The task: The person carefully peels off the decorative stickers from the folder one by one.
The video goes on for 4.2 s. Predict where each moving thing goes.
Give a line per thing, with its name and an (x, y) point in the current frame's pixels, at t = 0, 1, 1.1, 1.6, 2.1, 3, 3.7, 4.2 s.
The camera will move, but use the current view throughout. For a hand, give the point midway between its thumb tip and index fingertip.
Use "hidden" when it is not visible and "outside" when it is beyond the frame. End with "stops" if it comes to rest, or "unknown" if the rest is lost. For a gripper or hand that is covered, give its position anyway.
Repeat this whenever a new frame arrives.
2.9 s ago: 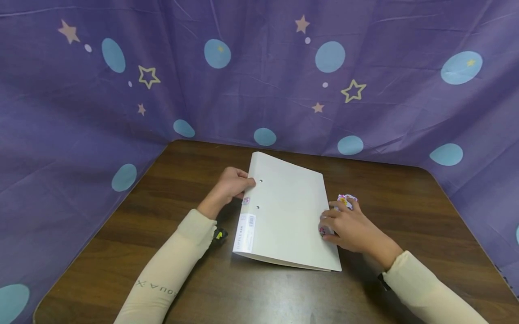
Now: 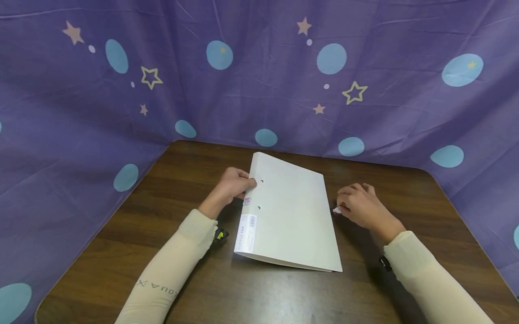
left hand: (248, 183) (248, 183) (248, 183) (247, 182) (248, 181) (251, 176) (253, 168) (257, 163)
right hand: (336, 210) (339, 207) (338, 210) (337, 212) (329, 201) (288, 208) (286, 207) (288, 204)

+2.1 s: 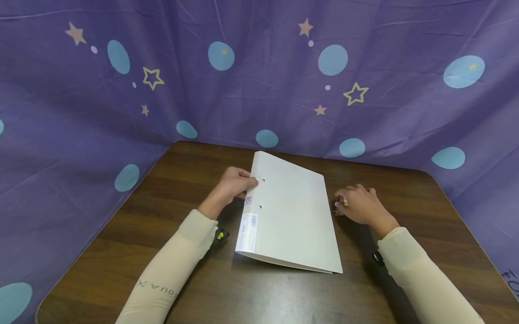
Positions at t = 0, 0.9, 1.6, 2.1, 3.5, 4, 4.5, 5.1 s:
white folder: (289, 214) (289, 213) (290, 209) (291, 207) (289, 197) stops
small pale purple sticker: (248, 201) (248, 201) (248, 201) (248, 201) (248, 201) (248, 201) (268, 167) (266, 168)
left hand: (249, 182) (252, 177) (254, 169) (258, 163) (261, 153) stops
right hand: (330, 202) (289, 209) (287, 208) (289, 205) (286, 181) (271, 170) stops

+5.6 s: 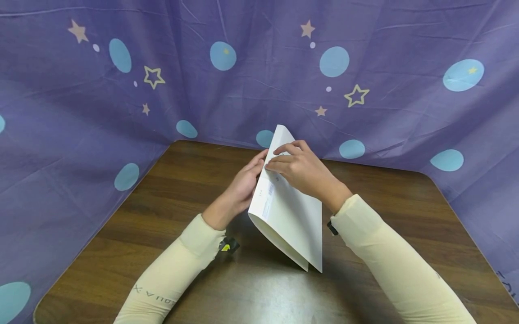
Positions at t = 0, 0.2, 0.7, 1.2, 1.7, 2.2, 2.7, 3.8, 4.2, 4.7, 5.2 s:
small pale purple sticker: hidden hidden hidden hidden hidden (287, 159) (320, 165) (347, 194) (344, 199) (344, 201) hidden
right hand: (267, 169) (267, 169) (266, 164) (263, 161) (265, 156) (286, 155) (317, 163) (345, 192) (343, 198) (340, 201) (334, 194)

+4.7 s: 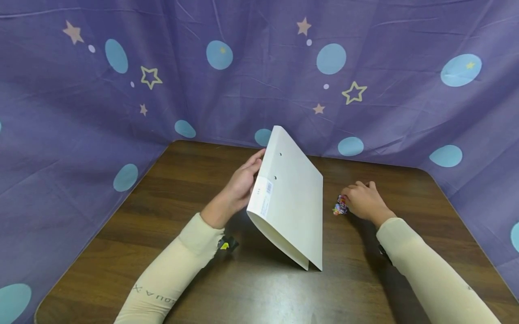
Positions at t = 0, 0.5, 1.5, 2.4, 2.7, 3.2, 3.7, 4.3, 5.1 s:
white folder: (288, 197) (288, 197) (288, 198) (288, 194) (288, 190) (281, 184) (280, 186) (277, 198) (277, 206)
left hand: (259, 154) (258, 154) (258, 156) (265, 158) (269, 158) (270, 155) (277, 159) (286, 174) (291, 187)
right hand: (339, 198) (333, 191) (291, 185) (287, 182) (285, 176) (281, 168) (279, 173) (290, 185) (300, 184)

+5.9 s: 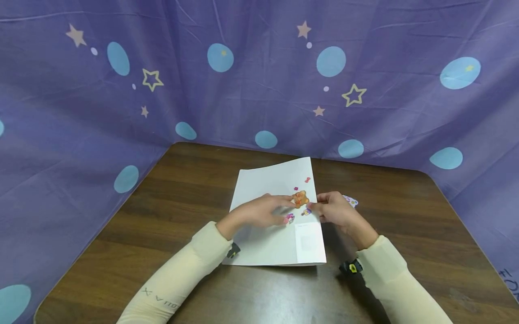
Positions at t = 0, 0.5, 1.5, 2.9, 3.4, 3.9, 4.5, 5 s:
left hand: (285, 213) (283, 214) (281, 234) (233, 189) (233, 188) (234, 180) (240, 176) (241, 173)
right hand: (302, 205) (304, 210) (307, 212) (297, 208) (297, 211) (298, 210) (300, 208) (296, 214)

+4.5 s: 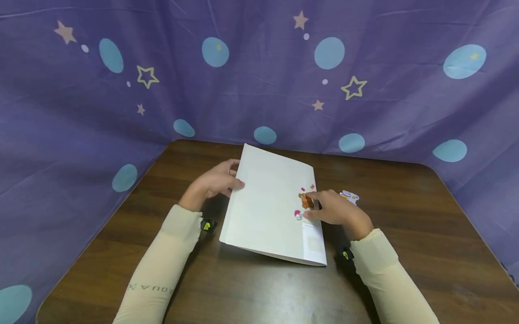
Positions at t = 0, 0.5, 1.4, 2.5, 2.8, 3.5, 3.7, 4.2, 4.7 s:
small pink and white sticker: (298, 215) (298, 215) (300, 212) (298, 212) (298, 212) (313, 203) (323, 200) (339, 200) hidden
right hand: (299, 205) (295, 211) (293, 218) (293, 215) (294, 214) (307, 202) (317, 199) (333, 197) (336, 206)

